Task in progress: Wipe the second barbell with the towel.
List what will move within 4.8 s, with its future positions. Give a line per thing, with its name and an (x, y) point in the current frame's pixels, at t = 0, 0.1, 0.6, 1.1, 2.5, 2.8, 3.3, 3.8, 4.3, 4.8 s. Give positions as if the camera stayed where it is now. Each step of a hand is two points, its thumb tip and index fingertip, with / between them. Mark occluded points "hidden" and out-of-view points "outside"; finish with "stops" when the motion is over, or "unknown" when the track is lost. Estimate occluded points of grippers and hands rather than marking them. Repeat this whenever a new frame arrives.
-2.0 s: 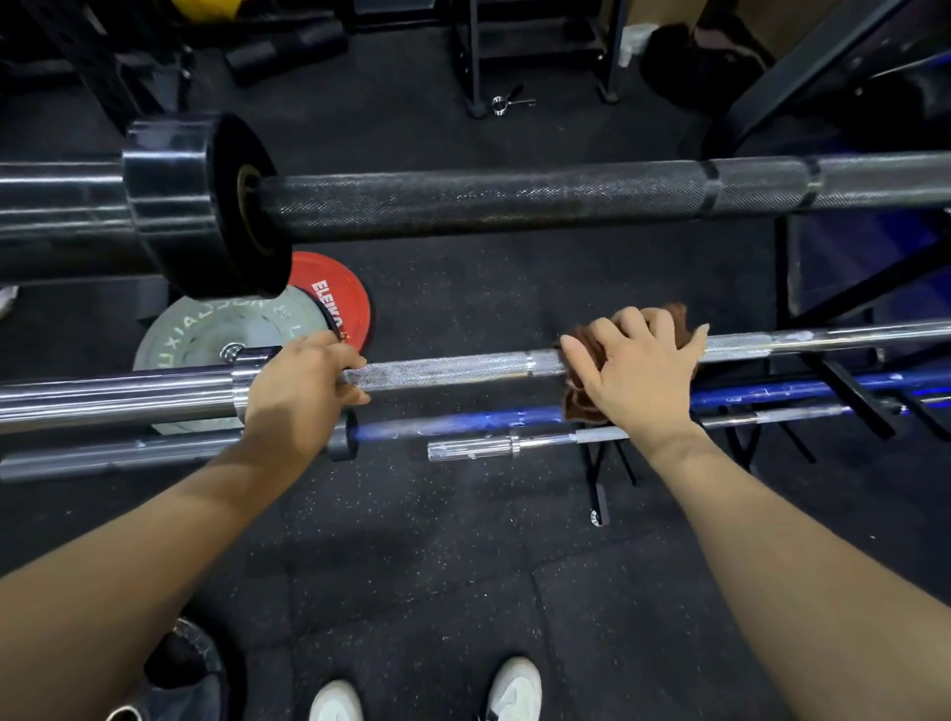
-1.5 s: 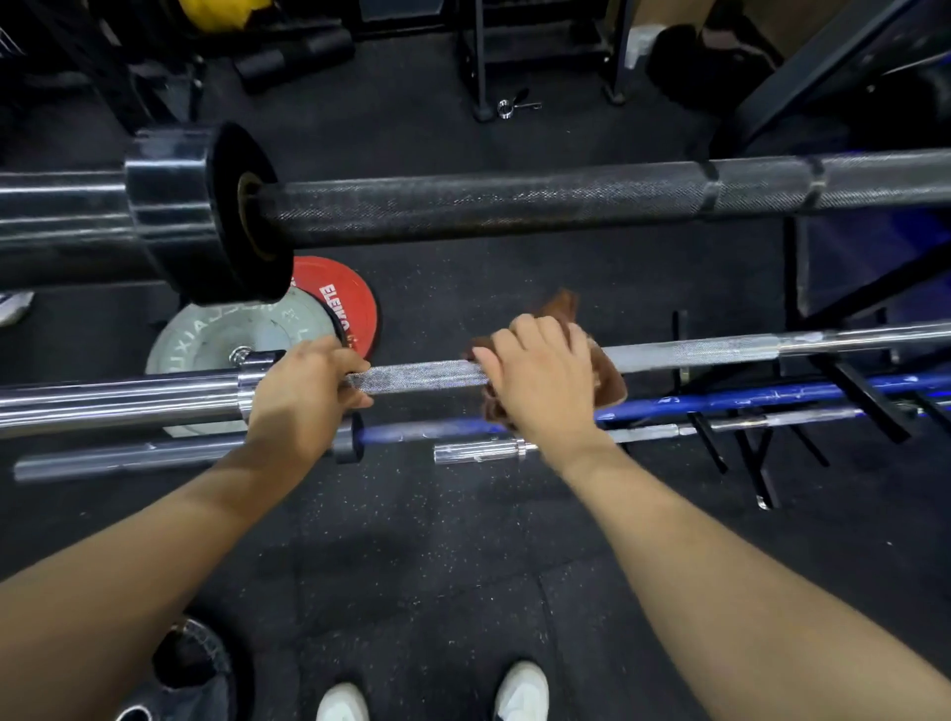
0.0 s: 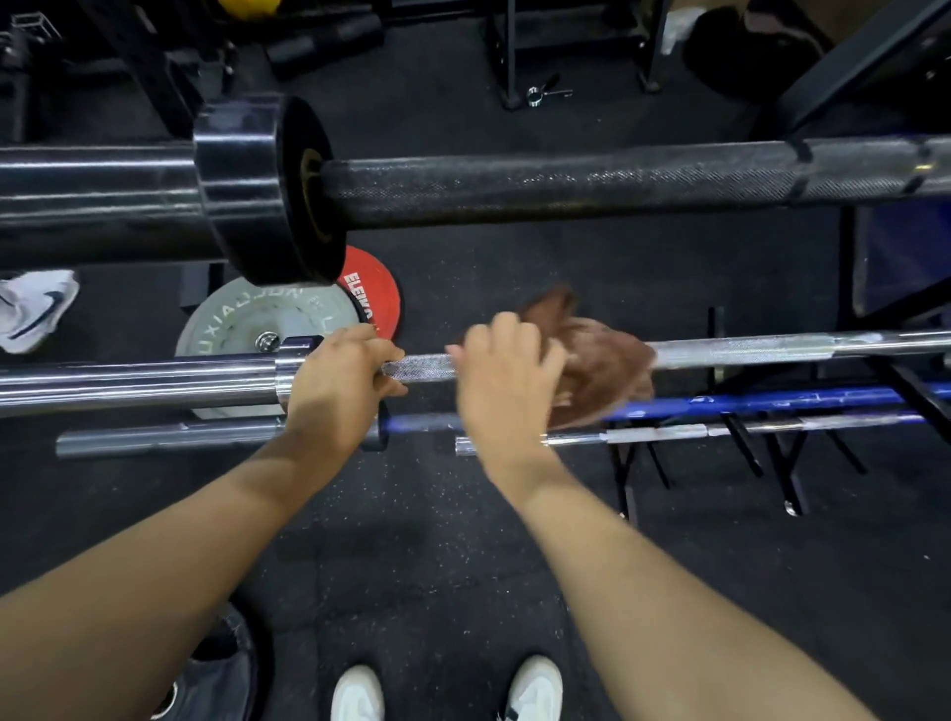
brown towel: (582, 364) (558, 358) (590, 356) (643, 350) (677, 344) (707, 349) (609, 343) (585, 343) (611, 334) (631, 333)
left hand: (394, 375)/(396, 350) (397, 378)/(393, 351) (394, 377)/(393, 351) (401, 378)/(398, 346) (391, 384)/(387, 351) (394, 380)/(392, 351) (515, 368)/(504, 328) (519, 370)/(511, 335) stops
right hand: (463, 348)/(483, 353) (436, 349)/(458, 352) (458, 346)/(476, 355) (576, 338)/(605, 346) (619, 332)/(649, 349) (655, 327)/(680, 333) (562, 368)/(570, 345) (552, 334)/(561, 339) (571, 337)/(577, 344) (585, 337)/(589, 345)

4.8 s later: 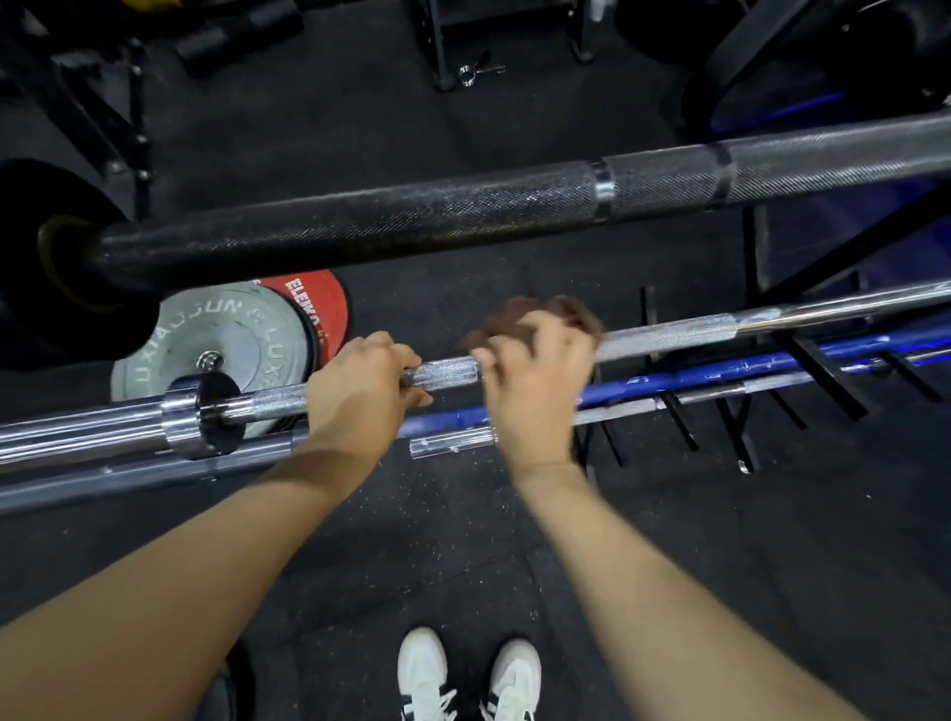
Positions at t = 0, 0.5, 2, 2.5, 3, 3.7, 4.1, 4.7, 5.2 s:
brown towel: (536, 334) (568, 333) (527, 349) (562, 343) (580, 333) (672, 320) (602, 336) (614, 340) (664, 330)
left hand: (425, 383)/(416, 350) (427, 385)/(417, 347) (423, 385)/(414, 348) (421, 388)/(410, 350) (531, 379)/(510, 325) (519, 366)/(509, 338) stops
right hand: (489, 343)/(498, 349) (548, 336)/(553, 329) (522, 351)/(520, 349) (521, 359)/(532, 350) (555, 333)/(567, 338) (659, 321)/(662, 324) (567, 361)/(565, 351) (605, 351)/(598, 345) (614, 361)/(615, 345)

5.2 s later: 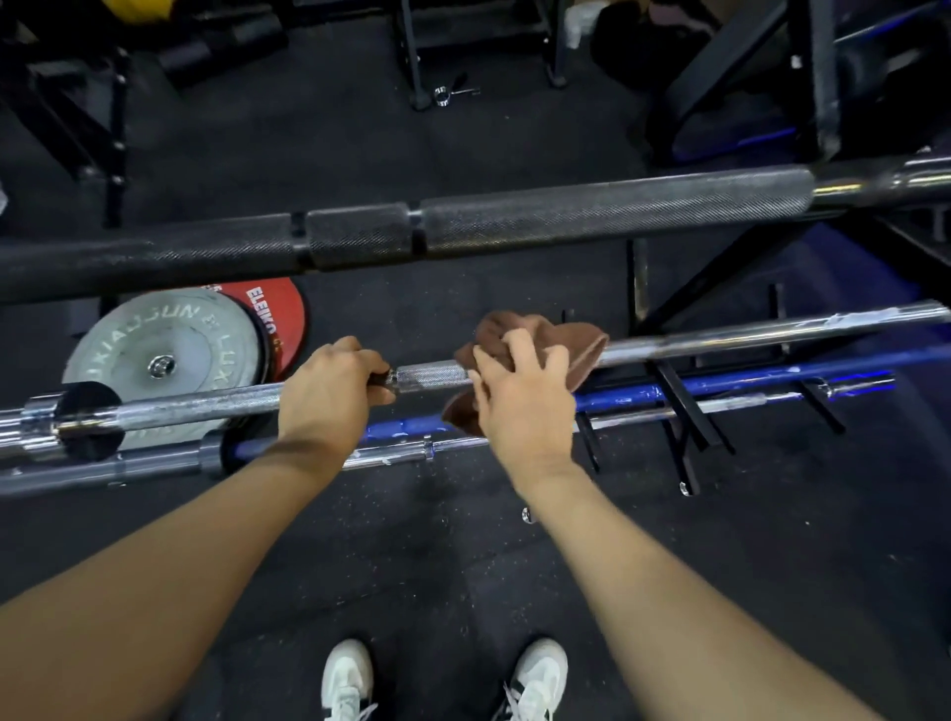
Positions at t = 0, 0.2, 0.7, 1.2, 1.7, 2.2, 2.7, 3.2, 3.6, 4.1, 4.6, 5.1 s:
brown towel: (528, 357) (623, 337) (634, 334) (581, 356) (571, 355) (554, 368) (485, 386) (483, 387) (475, 381) (558, 359) (609, 358) (712, 393)
left hand: (390, 385)/(385, 359) (389, 383)/(384, 357) (390, 384)/(385, 358) (389, 387)/(386, 366) (390, 382)/(389, 360) (394, 383)/(390, 360) (393, 383)/(391, 356) (392, 381)/(393, 356) (393, 384)/(390, 357) (389, 390)/(385, 377) (474, 370)/(462, 347) (596, 358)/(590, 340)
right hand: (480, 385)/(482, 370) (601, 334)/(605, 329) (609, 334)/(612, 329) (555, 330)/(564, 331) (552, 363)/(556, 339) (533, 358)/(542, 336) (470, 382)/(477, 364) (471, 374)/(479, 364) (452, 370)/(461, 361) (523, 368)/(550, 319) (600, 357)/(602, 333) (733, 367)/(729, 357)

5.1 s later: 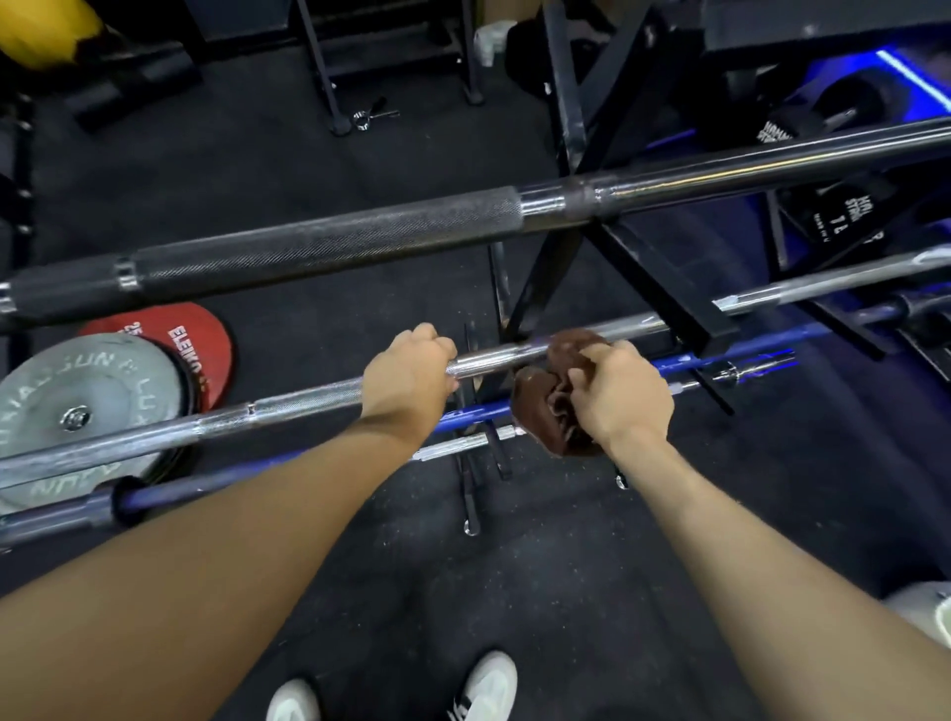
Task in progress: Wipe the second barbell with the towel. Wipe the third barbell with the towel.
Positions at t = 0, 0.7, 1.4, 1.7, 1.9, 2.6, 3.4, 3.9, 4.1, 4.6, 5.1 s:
brown towel: (565, 392) (571, 378) (690, 400) (717, 333) (680, 297) (640, 326) (676, 322) (692, 320) (660, 326) stops
left hand: (450, 371)/(447, 353) (442, 363)/(442, 360) (594, 388)/(585, 351) (635, 366)/(620, 338) (614, 347)/(592, 311) (555, 344)/(553, 335) (550, 341)/(549, 335) (557, 344)/(549, 344) (557, 350)/(552, 346) (562, 344)/(552, 340) (564, 355)/(566, 340)
right hand: (577, 366)/(579, 357) (566, 355)/(569, 330) (687, 355)/(690, 331) (714, 292)/(708, 273) (665, 287)/(666, 259) (642, 325)/(628, 312) (637, 327)/(626, 310) (657, 321)/(644, 293) (631, 330)/(612, 300) (634, 335)/(620, 304) (606, 338)/(604, 309)

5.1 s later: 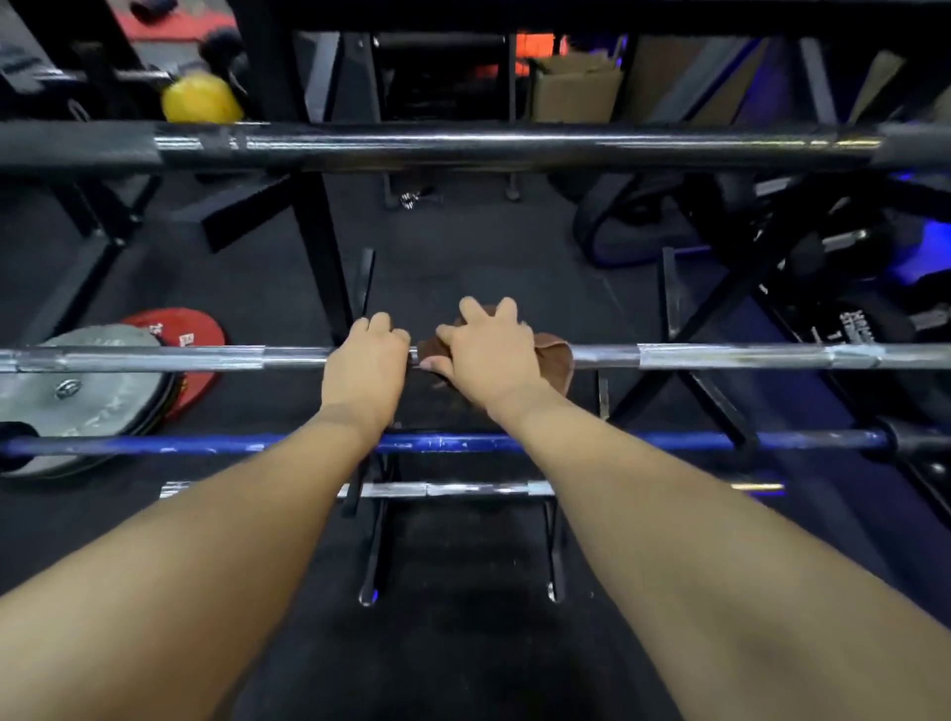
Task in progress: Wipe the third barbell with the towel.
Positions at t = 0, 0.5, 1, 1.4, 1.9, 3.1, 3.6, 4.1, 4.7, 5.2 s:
brown towel: (498, 357) (489, 356) (577, 355) (547, 363) (488, 362) (485, 370) (491, 376) (589, 369) (688, 387) (731, 376)
left hand: (385, 369)/(391, 354) (393, 348)/(391, 339) (411, 356)/(395, 332) (403, 356)/(388, 336) (390, 352)/(387, 339) (385, 355)/(395, 334) (386, 357)/(397, 332) (440, 345)/(421, 328) (637, 351)/(627, 334) (665, 347)/(660, 340)
right hand: (424, 357)/(445, 334) (417, 364)/(427, 327) (520, 369)/(527, 339) (496, 366)/(490, 326) (459, 372)/(437, 337) (458, 359)/(442, 316) (456, 359)/(444, 329) (537, 354)/(530, 339) (678, 368)/(653, 344) (719, 354)/(695, 336)

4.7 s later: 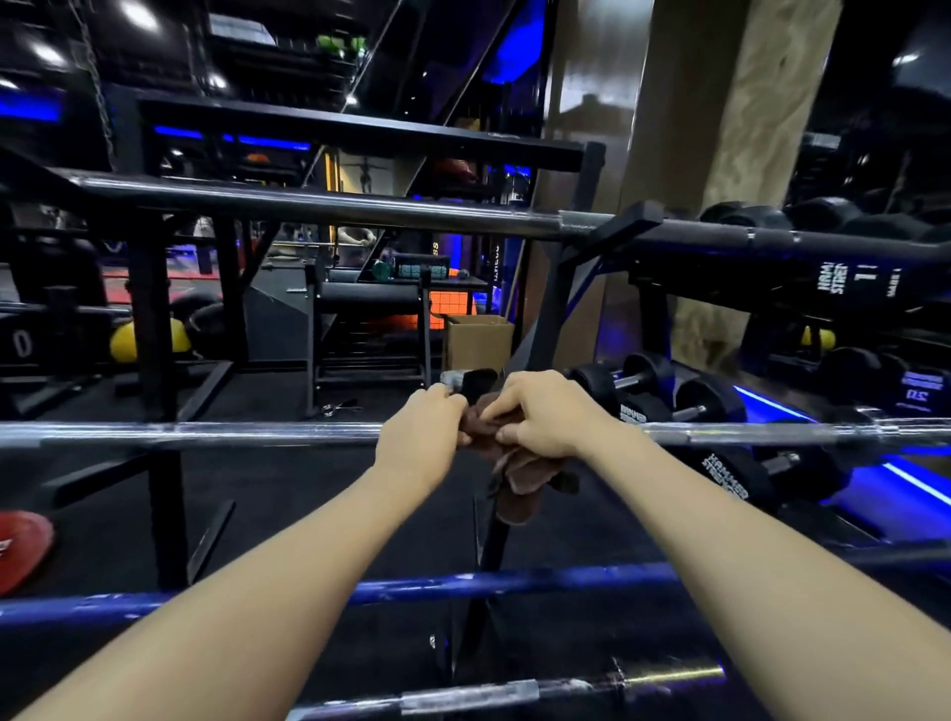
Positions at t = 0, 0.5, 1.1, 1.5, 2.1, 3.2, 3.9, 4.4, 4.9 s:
brown towel: (514, 452) (550, 436) (580, 451) (621, 446) (620, 442) (607, 441) (605, 449) (714, 442) (743, 445)
left hand: (466, 426)/(458, 414) (490, 418)/(487, 416) (481, 423)/(486, 417) (483, 423)/(490, 420) (489, 424)/(489, 416) (485, 423)/(488, 422) (562, 419)/(542, 410) (557, 447)/(540, 424) (543, 428)/(542, 424)
right hand: (498, 429)/(475, 411) (531, 413)/(510, 401) (548, 417)/(539, 403) (552, 434)/(553, 428) (557, 413)/(548, 403) (579, 426)/(572, 414) (555, 421)/(549, 395) (658, 417)/(647, 415) (698, 411)/(688, 410)

